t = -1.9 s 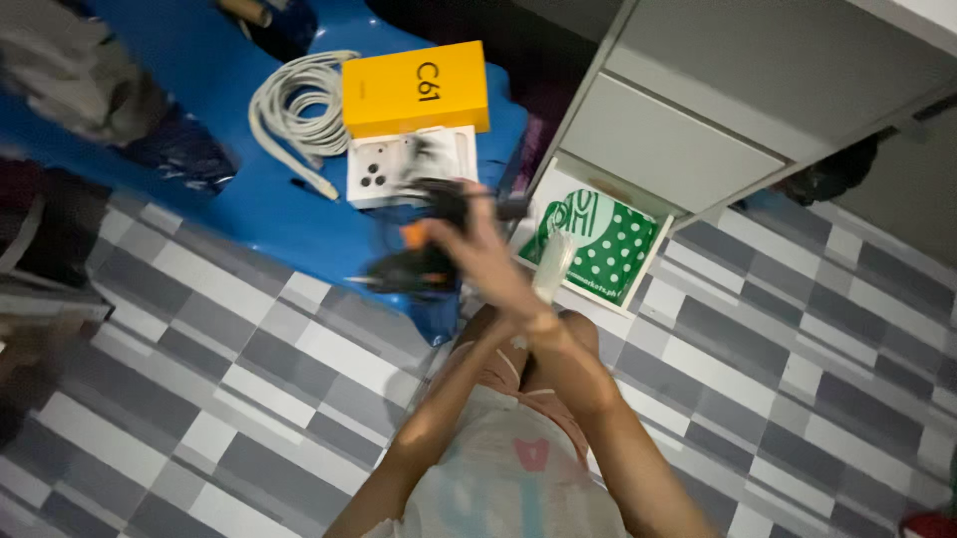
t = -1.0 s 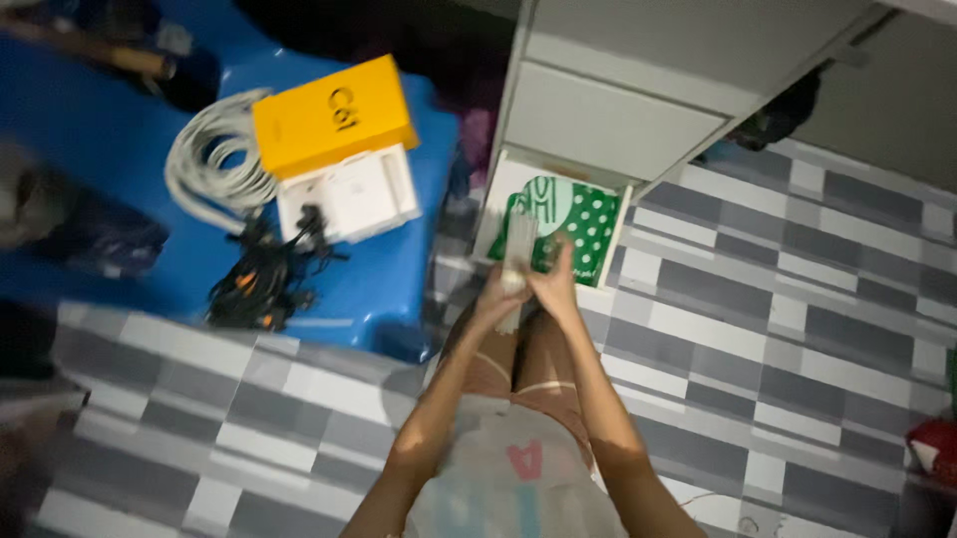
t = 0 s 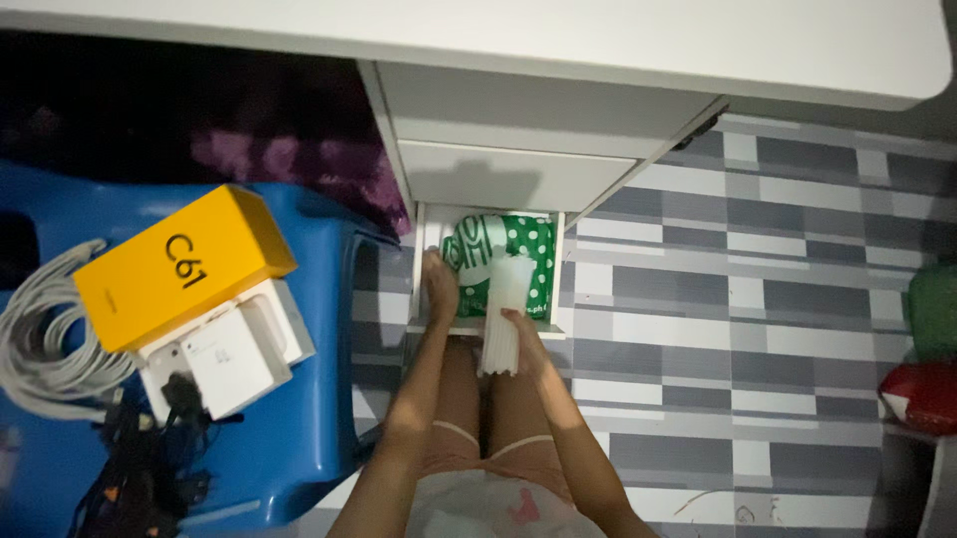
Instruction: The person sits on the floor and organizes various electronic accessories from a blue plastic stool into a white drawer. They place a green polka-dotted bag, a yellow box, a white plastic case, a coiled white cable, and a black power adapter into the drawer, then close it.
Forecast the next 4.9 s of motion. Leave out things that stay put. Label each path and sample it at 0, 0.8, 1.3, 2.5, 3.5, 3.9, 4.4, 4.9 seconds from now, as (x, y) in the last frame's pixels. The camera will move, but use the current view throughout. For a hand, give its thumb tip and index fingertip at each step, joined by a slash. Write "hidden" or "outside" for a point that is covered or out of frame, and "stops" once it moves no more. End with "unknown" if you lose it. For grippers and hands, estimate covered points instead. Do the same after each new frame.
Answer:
bundle of translucent glue sticks: (505, 314) (421, 337) outside outside outside stops
green polka-dotted bag: (498, 257) (498, 257) (498, 257) (498, 257) (481, 278) (484, 285) (475, 301) (484, 377)
left hand: (443, 258)/(444, 257) (446, 436)/(376, 393) (25, 500)/outside outside (477, 284)/(456, 269) (470, 276)/(456, 277) (441, 296)/(433, 288) (410, 356)/(430, 356)
right hand: (504, 312)/(497, 306) (462, 375)/(432, 357) (335, 535)/(289, 500) (464, 342)/(447, 325) (502, 279)/(529, 248) (500, 286)/(531, 260) (513, 282)/(522, 266) (543, 350)/(523, 343)

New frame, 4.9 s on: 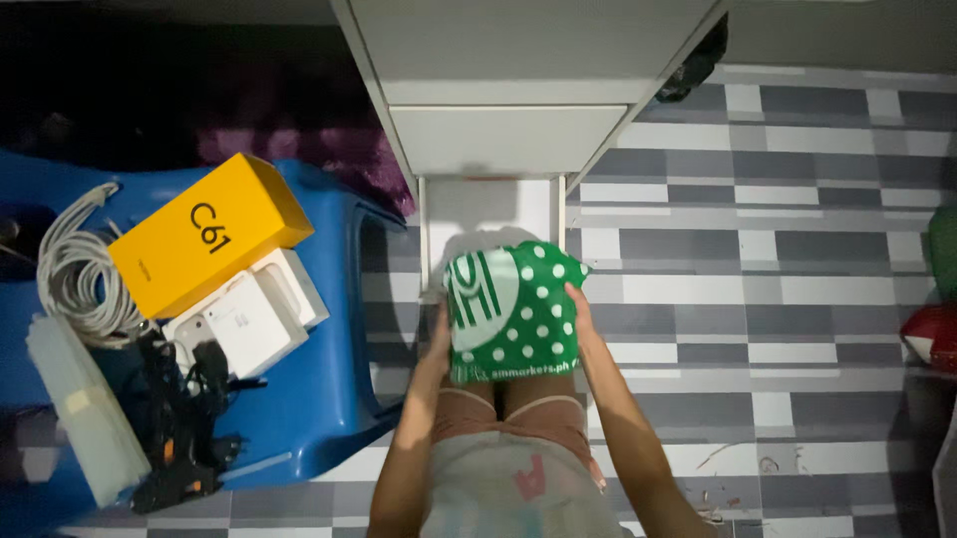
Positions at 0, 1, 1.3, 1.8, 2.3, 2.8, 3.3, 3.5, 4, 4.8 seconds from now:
green polka-dotted bag: (511, 312) (470, 308) (489, 279) (510, 251) (494, 249) (509, 249) (512, 247) (509, 241) (498, 253) (485, 240)
left hand: (441, 296)/(461, 300) (452, 279)/(461, 279) (483, 255)/(476, 243) (560, 226)/(545, 210) (524, 249)/(511, 228) (506, 280)/(479, 228) (475, 238)/(471, 219) (473, 223)/(463, 210) (559, 222)/(548, 226) (528, 228)/(491, 207)
right hand: (567, 283)/(547, 281) (515, 299)/(515, 281) (505, 337)/(521, 277) (560, 290)/(561, 275) (539, 256)/(542, 240) (530, 261)/(551, 236) (567, 262)/(574, 234) (575, 258)/(583, 240) (558, 277)/(559, 281) (518, 287)/(512, 286)

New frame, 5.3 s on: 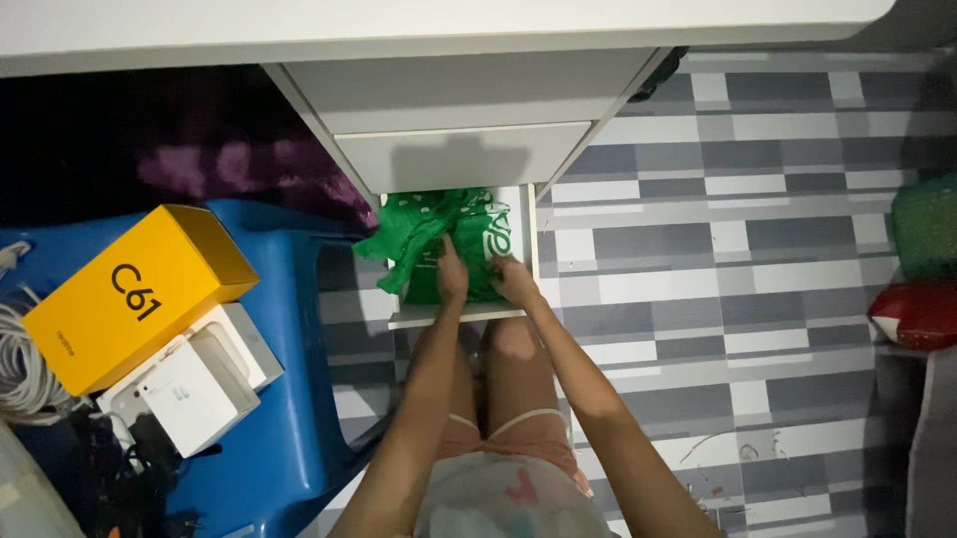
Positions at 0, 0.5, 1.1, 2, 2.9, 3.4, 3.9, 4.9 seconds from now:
green polka-dotted bag: (446, 244) (464, 241) (470, 253) stops
left hand: (460, 251)/(441, 220) (448, 249)/(434, 208) (480, 290)/(464, 261) (492, 273)/(499, 269) (482, 285)/(470, 262) (438, 279)/(435, 285) (422, 272)/(419, 270) (451, 285)/(445, 264)
right hand: (491, 279)/(483, 269) (486, 299)/(478, 283) (479, 291)/(479, 275) (492, 283)/(491, 273) (483, 283)/(483, 267) (482, 284)/(481, 270) (482, 295)/(477, 292) (490, 231)/(484, 224)

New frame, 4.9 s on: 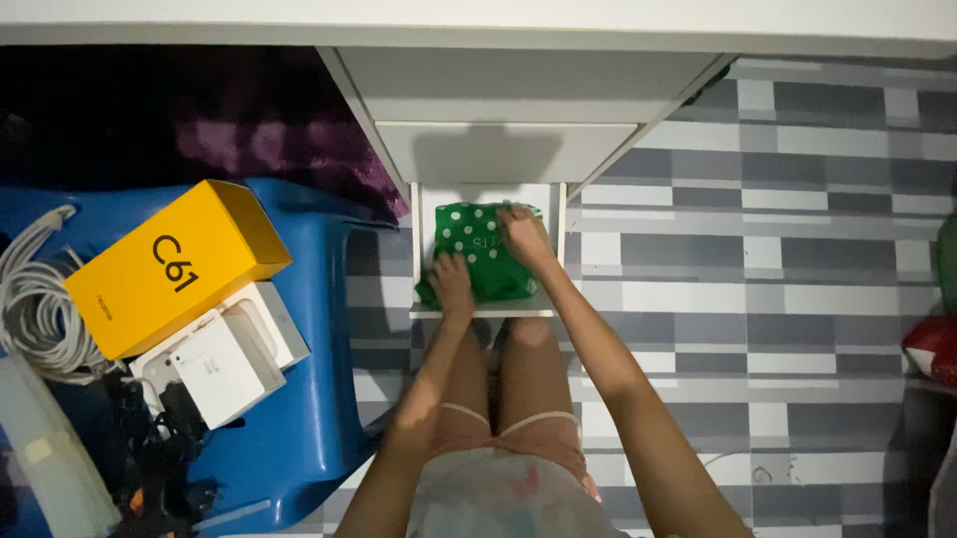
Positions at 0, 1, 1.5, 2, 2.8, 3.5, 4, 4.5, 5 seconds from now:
green polka-dotted bag: (484, 253) (479, 258) (486, 266) (491, 262) (501, 267) (497, 272) (496, 268) (505, 269) (507, 273)
left hand: (466, 285)/(462, 264) (503, 291)/(497, 289) (506, 286)/(503, 278) (502, 267)/(498, 259) (482, 225)/(472, 226) (459, 235)/(458, 234) (459, 270)/(445, 261) (461, 242)/(465, 235) (455, 252)/(462, 256)
right hand: (507, 234)/(502, 226) (484, 244)/(493, 208) (504, 258)/(496, 227) (517, 278)/(502, 259) (513, 303)/(495, 290) (506, 303)/(501, 283) (460, 236)/(475, 217) (461, 231)/(467, 220) (453, 258)/(458, 252)

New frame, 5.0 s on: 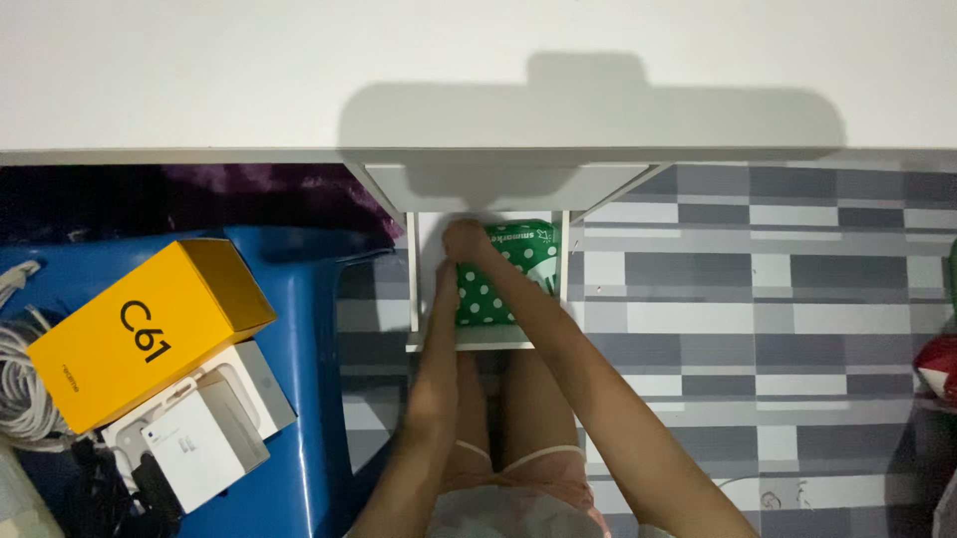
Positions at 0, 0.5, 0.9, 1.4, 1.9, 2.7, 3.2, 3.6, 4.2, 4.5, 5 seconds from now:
green polka-dotted bag: (504, 273) (508, 273) (505, 271) (509, 273) (508, 280) (497, 279) (491, 277) (495, 249) (489, 289) stops
yellow C61 phone box: (149, 333) (149, 333) (149, 333) (149, 333) (149, 333) (149, 333) (149, 333) (149, 333) (149, 333) outside (384, 302)
left hand: (450, 248)/(456, 252) (453, 252)/(460, 254) (458, 246)/(455, 240) (451, 240)/(454, 235) (453, 243)/(437, 238) (453, 249)/(454, 248) (463, 246)/(452, 226) (470, 252)/(445, 226) (258, 328)/(174, 300) (249, 303)/(167, 281) (322, 282)/(274, 243)
right hand: (448, 254)/(454, 248) (443, 240)/(450, 230) (471, 241)/(477, 223) (469, 238)/(482, 225) (471, 241)/(481, 235) (497, 230)/(506, 226) (504, 235)/(513, 220) (501, 240)/(528, 208) (154, 273)/(114, 165) (151, 262)/(112, 127) (459, 294)/(492, 207)

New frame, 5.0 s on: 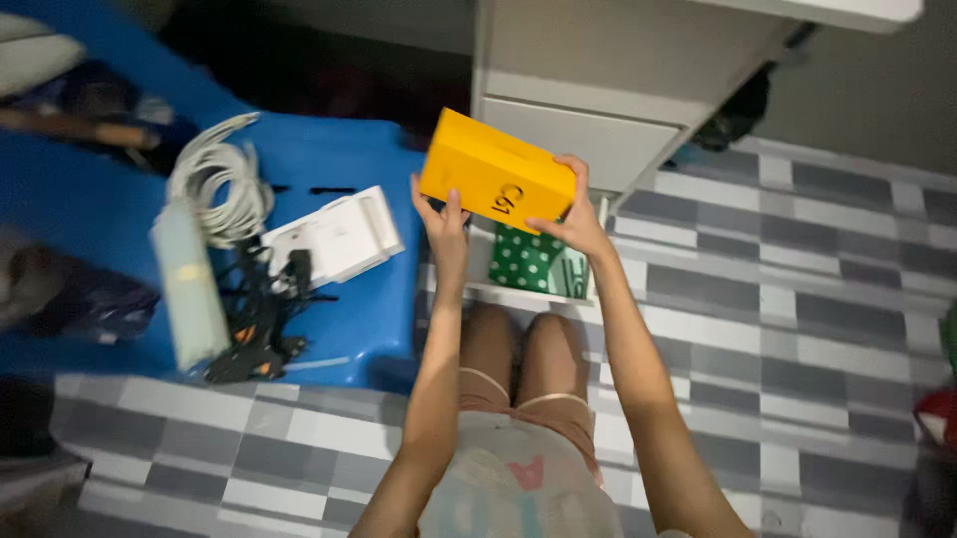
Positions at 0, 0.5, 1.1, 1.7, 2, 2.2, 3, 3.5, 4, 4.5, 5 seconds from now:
yellow C61 phone box: (498, 175) (556, 226) (561, 226) (553, 266) (566, 272) (564, 270) (567, 262) (501, 243) (490, 256) (486, 237) (466, 241)
left hand: (448, 193)/(418, 177) (524, 224)/(507, 222) (528, 231)/(513, 219) (535, 258)/(534, 243) (557, 271)/(548, 254) (559, 278)/(547, 242) (515, 281)/(502, 265) (498, 251)/(484, 232) (471, 259)/(471, 248) (486, 254)/(476, 243) (393, 276)/(372, 244)
right hand: (526, 222)/(555, 162) (582, 255)/(585, 227) (584, 248)/(594, 229) (541, 255)/(555, 228) (536, 257)/(548, 228) (539, 255)/(549, 229) (538, 273)/(584, 245) (502, 244)/(495, 238) (491, 267)/(498, 255) (494, 250)/(498, 252) (392, 270)/(374, 197)

